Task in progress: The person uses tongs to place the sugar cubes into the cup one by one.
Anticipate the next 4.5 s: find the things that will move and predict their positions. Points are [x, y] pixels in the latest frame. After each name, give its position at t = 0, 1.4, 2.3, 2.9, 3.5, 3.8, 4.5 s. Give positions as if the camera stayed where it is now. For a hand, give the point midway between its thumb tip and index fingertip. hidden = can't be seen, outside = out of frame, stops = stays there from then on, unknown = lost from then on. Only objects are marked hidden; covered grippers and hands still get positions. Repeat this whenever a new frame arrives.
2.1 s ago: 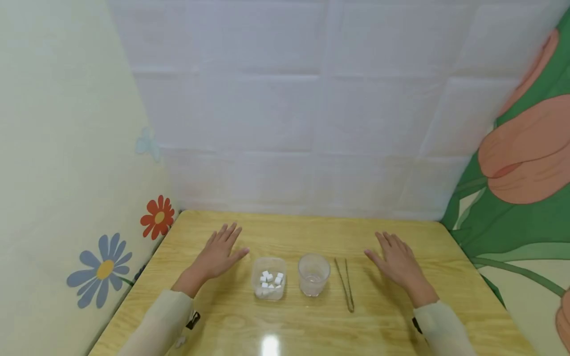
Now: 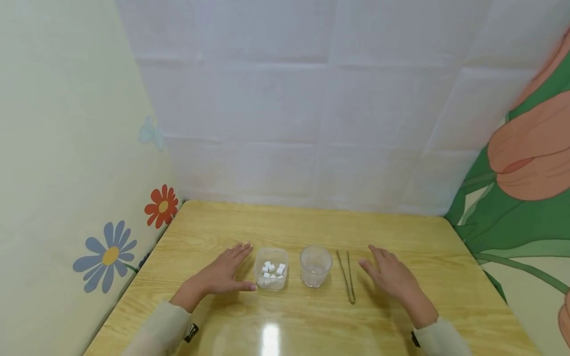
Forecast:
right hand: [369, 255] [351, 272] [350, 276] [350, 275] [348, 276] [347, 275] [352, 274]

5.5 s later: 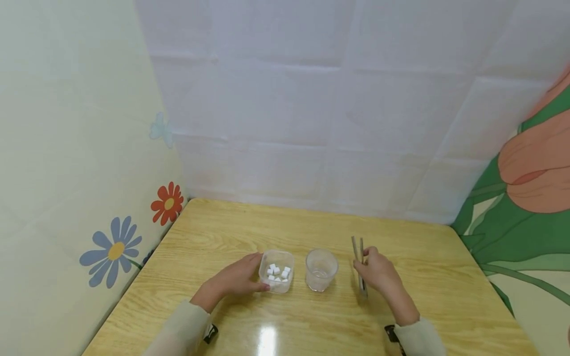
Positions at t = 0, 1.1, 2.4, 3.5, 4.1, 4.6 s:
metal tongs: [360, 266] [355, 254] [341, 240] [318, 241] [307, 242] [299, 243]
left hand: [270, 273] [259, 269] [263, 254] [280, 250] [289, 250] [293, 251]
right hand: [363, 261] [360, 250] [348, 241] [324, 243] [313, 244] [306, 245]

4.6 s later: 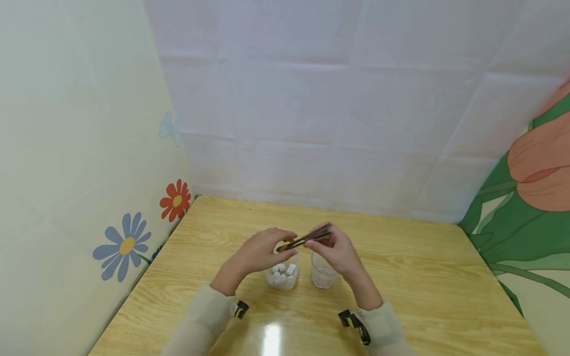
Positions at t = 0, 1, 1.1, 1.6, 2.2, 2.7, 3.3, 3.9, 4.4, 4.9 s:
metal tongs: [305, 239] [304, 239] [304, 239] [303, 236] [297, 235] [284, 235] [270, 240] [257, 241] [251, 246] [245, 249]
left hand: [299, 247] [301, 248] [301, 247] [300, 244] [292, 242] [280, 243] [265, 247] [253, 251] [245, 254] [240, 257]
right hand: [311, 241] [310, 240] [310, 240] [313, 239] [329, 239] [336, 242] [343, 249] [347, 260] [345, 264] [343, 267]

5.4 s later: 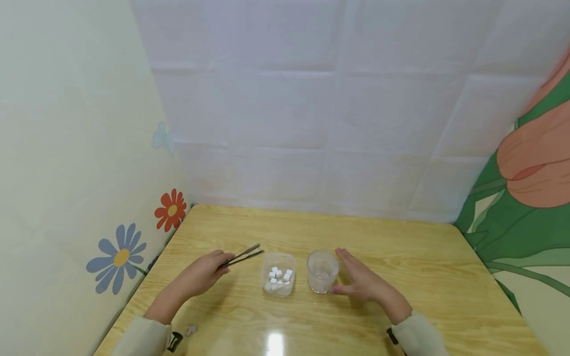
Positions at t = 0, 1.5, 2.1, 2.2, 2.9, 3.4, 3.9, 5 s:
metal tongs: [237, 258] [240, 261] [242, 260] [242, 261] [245, 263] [248, 265] [250, 265] [257, 270]
left hand: [232, 267] [235, 271] [236, 270] [236, 271] [239, 272] [242, 274] [247, 272] [255, 277]

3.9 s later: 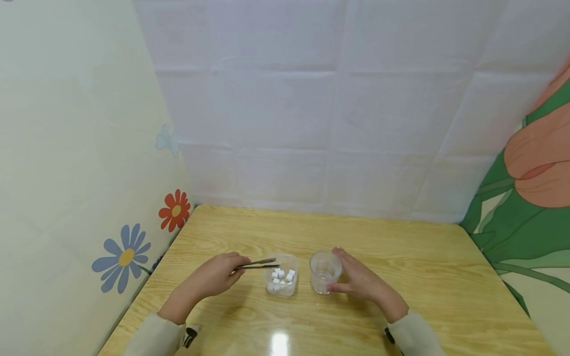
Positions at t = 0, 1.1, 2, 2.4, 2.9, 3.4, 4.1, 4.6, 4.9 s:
metal tongs: [253, 265] [259, 270] [270, 269] [272, 268] [274, 267] stops
left hand: [250, 272] [258, 277] [269, 277] [272, 277] stops

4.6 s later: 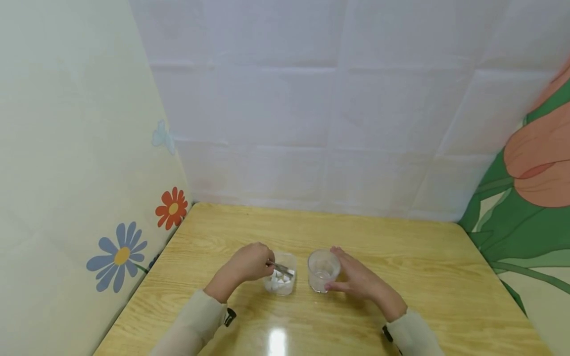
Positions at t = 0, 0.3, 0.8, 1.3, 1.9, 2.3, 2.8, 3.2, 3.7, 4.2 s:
metal tongs: [274, 266] [275, 266] [275, 266] [269, 264] [264, 259] [267, 257] [275, 255] [282, 254] [288, 253] [296, 254]
white sugar cube: [291, 272] [292, 273] [292, 273] [288, 269] [285, 263] [288, 261] [297, 259] [305, 258] [311, 258] [318, 259]
left hand: [272, 273] [273, 274] [274, 273] [269, 270] [266, 265] [269, 263] [277, 261] [283, 260] [290, 259] [297, 261]

